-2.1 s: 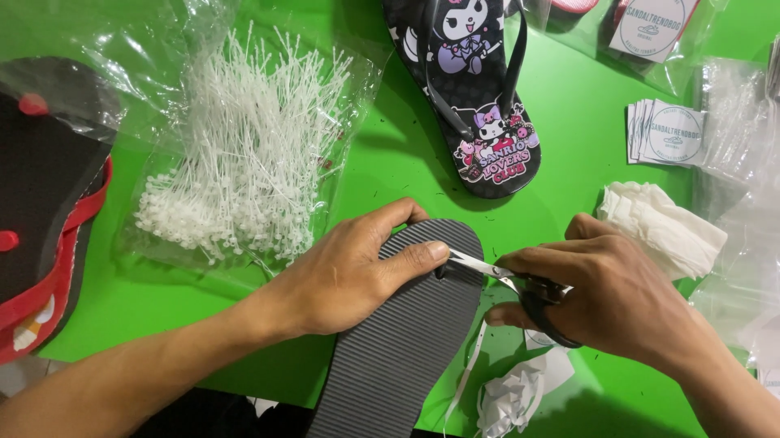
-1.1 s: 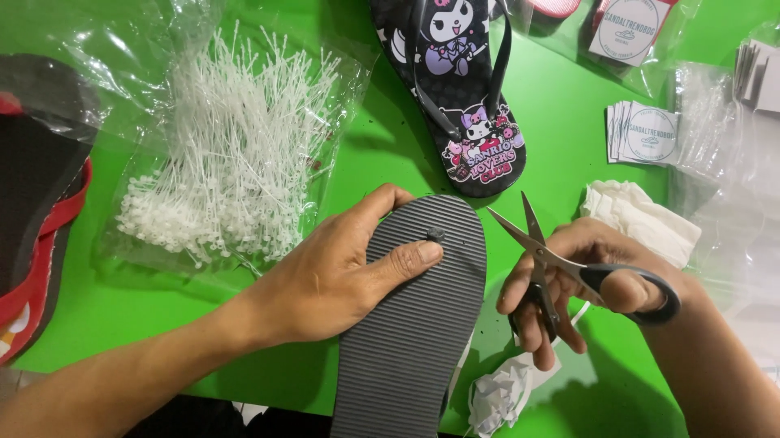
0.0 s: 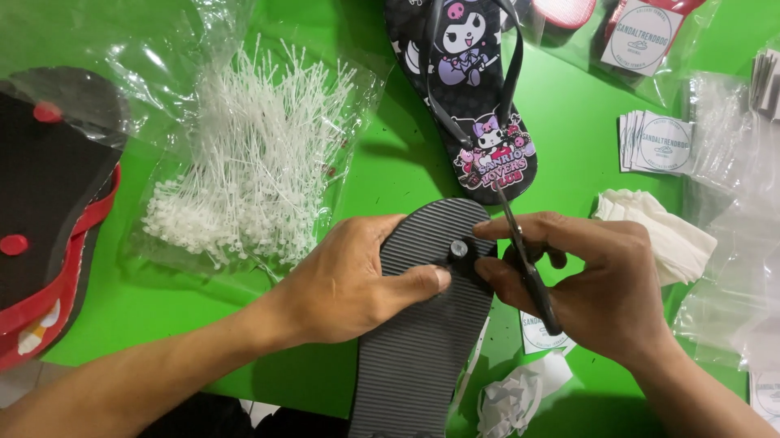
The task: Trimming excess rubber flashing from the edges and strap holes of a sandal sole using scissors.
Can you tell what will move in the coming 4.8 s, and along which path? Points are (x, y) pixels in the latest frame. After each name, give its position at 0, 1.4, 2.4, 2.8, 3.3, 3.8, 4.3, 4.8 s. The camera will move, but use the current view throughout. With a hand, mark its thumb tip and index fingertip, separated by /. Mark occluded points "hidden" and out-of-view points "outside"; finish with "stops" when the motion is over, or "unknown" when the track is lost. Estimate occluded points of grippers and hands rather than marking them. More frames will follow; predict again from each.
black flip-flop with ribbed sole: (417, 343) (420, 320) (427, 347) (428, 347) (425, 353) (416, 359) stops
black-handled scissors: (524, 258) (529, 259) (519, 349) (540, 343) (547, 308) (542, 313) stops
left hand: (454, 275)/(424, 287) (450, 249)/(451, 256) (472, 306)/(466, 276) (471, 311)/(479, 268) (470, 317)/(465, 279) (469, 322)/(463, 289) (466, 324)/(467, 287) (467, 321)/(461, 289)
right hand: (480, 274)/(482, 239) (495, 276)/(485, 221) (507, 331)/(479, 305) (518, 337)/(515, 290) (528, 326)/(552, 283) (528, 338)/(550, 289) (543, 328)/(559, 289) (522, 349)/(548, 296)

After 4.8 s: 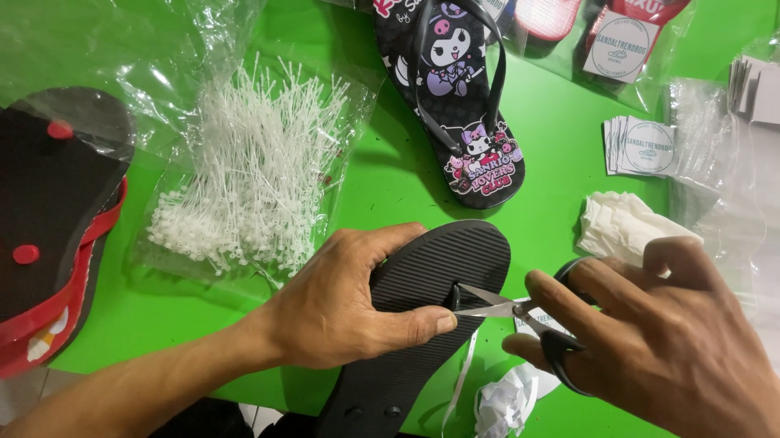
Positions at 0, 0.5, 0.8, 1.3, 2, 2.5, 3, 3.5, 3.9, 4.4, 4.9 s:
black flip-flop with ribbed sole: (402, 353) (401, 357) (395, 357) (392, 357) (394, 353) (383, 357) stops
black-handled scissors: (529, 311) (532, 314) (541, 316) (524, 314) (520, 317) (514, 314) (513, 316) (514, 322) (515, 317) (517, 325) (515, 313)
left hand: (453, 318)/(448, 288) (453, 326)/(439, 301) (448, 322)/(434, 300) (450, 322)/(434, 300) (449, 315)/(440, 293) (447, 320)/(419, 304) (447, 320)/(419, 306) (450, 320)/(424, 303) (449, 321)/(422, 303) (449, 319)/(433, 299) (448, 321)/(433, 304)
right hand: (513, 348)/(536, 295) (525, 357)/(540, 292) (526, 392)/(532, 283) (509, 332)/(541, 292) (519, 318)/(538, 286) (508, 328)/(529, 286) (519, 327)/(534, 289) (524, 315)/(537, 296) (505, 317)/(534, 290) (524, 319)/(538, 299) (522, 308)/(539, 285)

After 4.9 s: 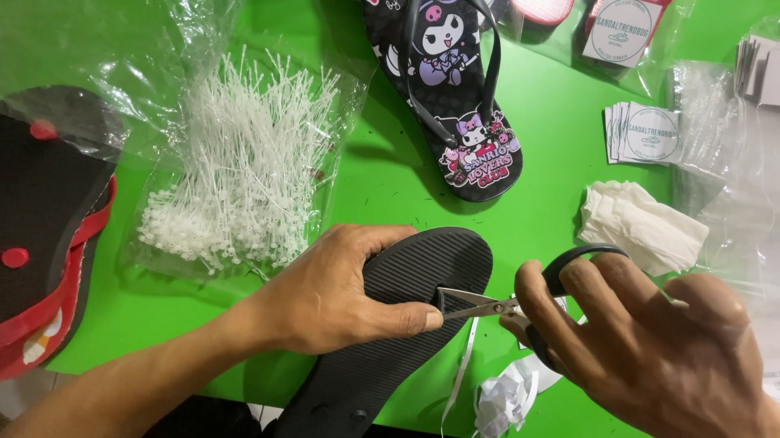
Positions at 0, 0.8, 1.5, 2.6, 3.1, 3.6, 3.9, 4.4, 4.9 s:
black-handled scissors: (514, 308) (520, 308) (520, 313) (543, 299) (536, 333) (529, 329) (527, 333) (526, 326) (529, 323)
left hand: (444, 318)/(429, 300) (443, 325)/(420, 310) (441, 333)/(432, 310) (436, 318)/(440, 284) (446, 319)/(437, 291) (446, 319)/(430, 295) (444, 321)/(422, 304) (444, 323)/(417, 304) (443, 333)/(418, 311)
right hand: (521, 303)/(539, 279) (526, 298)/(545, 289) (528, 311)/(542, 279) (553, 319)/(550, 266) (517, 389)/(551, 323) (516, 358)/(557, 320) (504, 371)/(545, 338) (502, 367)/(532, 318) (515, 364)/(542, 311)

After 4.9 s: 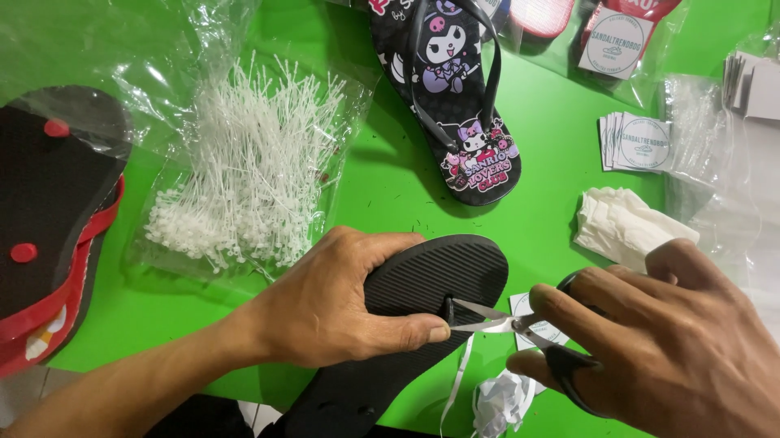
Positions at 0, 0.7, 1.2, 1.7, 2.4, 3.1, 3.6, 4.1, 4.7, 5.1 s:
black flip-flop with ribbed sole: (384, 360) (381, 363) (377, 363) (377, 363) (374, 364) (371, 365) (373, 365) (373, 364) (383, 362) (400, 350)
black-handled scissors: (528, 325) (523, 322) (522, 327) (522, 326) (521, 327) (519, 329) (519, 325) (518, 323) (552, 312) (569, 301)
left hand: (447, 331)/(422, 310) (446, 335)/(419, 316) (442, 332)/(421, 315) (444, 337)/(431, 314) (445, 339)/(426, 316) (444, 340)/(424, 319) (444, 341)/(418, 318) (445, 339)/(427, 316) (446, 323)/(445, 300) (429, 254)/(452, 268)
right hand: (514, 365)/(541, 313) (519, 343)/(544, 298) (525, 331)/(544, 297) (507, 348)/(540, 304) (505, 350)/(538, 312) (497, 350)/(536, 320) (502, 335)/(541, 317) (506, 333)/(536, 316) (504, 347)/(534, 296) (506, 320)/(524, 271)

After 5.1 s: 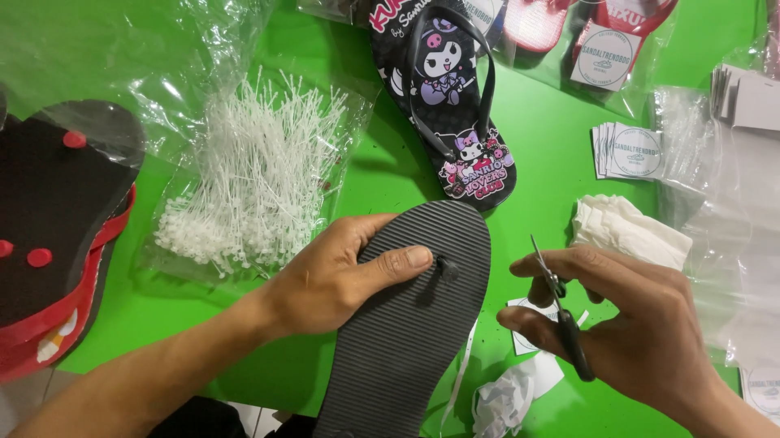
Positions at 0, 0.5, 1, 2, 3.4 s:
black flip-flop with ribbed sole: (397, 350) (396, 326) (371, 335) (379, 268) (418, 200)
black-handled scissors: (561, 304) (517, 345) (526, 316) (512, 331) (530, 294)
left hand: (425, 258)/(447, 272) (411, 229)/(434, 247) (413, 240)/(405, 283) (330, 167)/(362, 152) (415, 248)/(418, 173)
right hand: (501, 323)/(518, 275) (480, 385)/(454, 317) (484, 331)/(471, 247) (474, 355)/(460, 293) (473, 317)/(488, 264)

